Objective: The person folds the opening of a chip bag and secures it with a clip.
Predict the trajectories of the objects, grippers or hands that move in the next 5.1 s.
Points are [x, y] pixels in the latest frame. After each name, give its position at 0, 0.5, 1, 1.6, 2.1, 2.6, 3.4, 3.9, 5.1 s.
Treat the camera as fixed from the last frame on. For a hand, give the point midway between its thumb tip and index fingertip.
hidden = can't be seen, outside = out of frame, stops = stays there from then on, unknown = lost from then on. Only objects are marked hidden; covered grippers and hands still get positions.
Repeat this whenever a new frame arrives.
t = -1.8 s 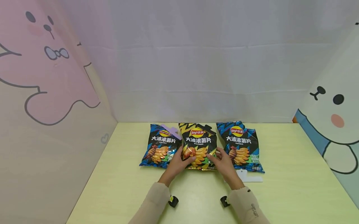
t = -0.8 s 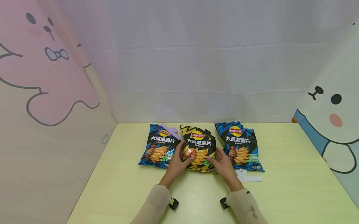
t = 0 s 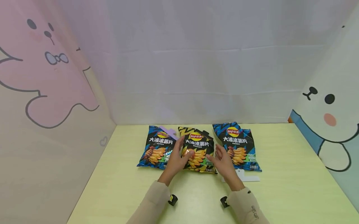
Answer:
left hand: [188, 143] [190, 142] [196, 141] [203, 141] [212, 142] [219, 145] [224, 146] [225, 149] [227, 152]
right hand: [211, 149] [213, 147] [219, 146] [226, 143] [233, 142] [239, 143] [250, 143] [251, 145] [251, 149]

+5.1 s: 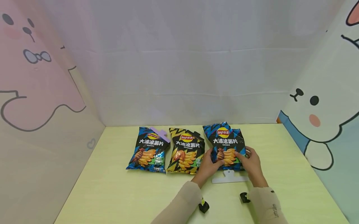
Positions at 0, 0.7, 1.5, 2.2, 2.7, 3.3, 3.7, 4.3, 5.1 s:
blue and black chip bag: [226, 147] [225, 143] [216, 140] [206, 140] [197, 144] [189, 152] [184, 160] [180, 166] [179, 173]
left hand: [217, 153] [216, 151] [206, 150] [196, 151] [185, 152] [176, 159] [171, 167] [167, 173] [166, 179]
right hand: [241, 149] [241, 146] [232, 144] [221, 145] [212, 148] [203, 157] [198, 165] [194, 168] [193, 159]

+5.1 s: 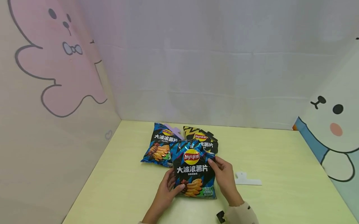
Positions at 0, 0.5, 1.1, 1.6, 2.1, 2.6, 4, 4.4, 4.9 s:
left hand: [179, 174] [166, 153] [194, 146] [195, 147] [194, 146] stops
right hand: [207, 157] [206, 159] [207, 160] [206, 160] [207, 161] [208, 160] [205, 162] [207, 162] [215, 160]

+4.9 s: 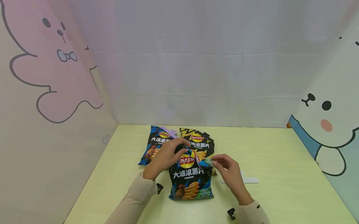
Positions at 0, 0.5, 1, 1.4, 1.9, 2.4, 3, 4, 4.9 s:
white bag clip: [241, 180] [241, 180] [241, 180] [238, 179] [238, 178] [239, 178] [229, 162] [208, 164] [199, 163]
right hand: [212, 160] [223, 164] [233, 168] [238, 173] [239, 175] [241, 176] [229, 159] [210, 160] [202, 157]

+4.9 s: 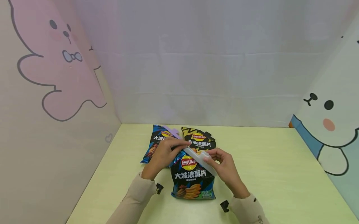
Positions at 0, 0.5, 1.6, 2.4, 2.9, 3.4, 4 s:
blue and black chip bag: [192, 174] [193, 174] [193, 174] [209, 160] [220, 149] [235, 149] [243, 152]
white bag clip: [201, 159] [201, 160] [202, 160] [220, 145] [230, 135] [243, 135] [249, 138]
left hand: [188, 145] [174, 148] [184, 181] [197, 167] [206, 157] [219, 155] [229, 160]
right hand: [204, 155] [204, 155] [205, 155] [223, 140] [235, 129] [248, 129] [252, 132]

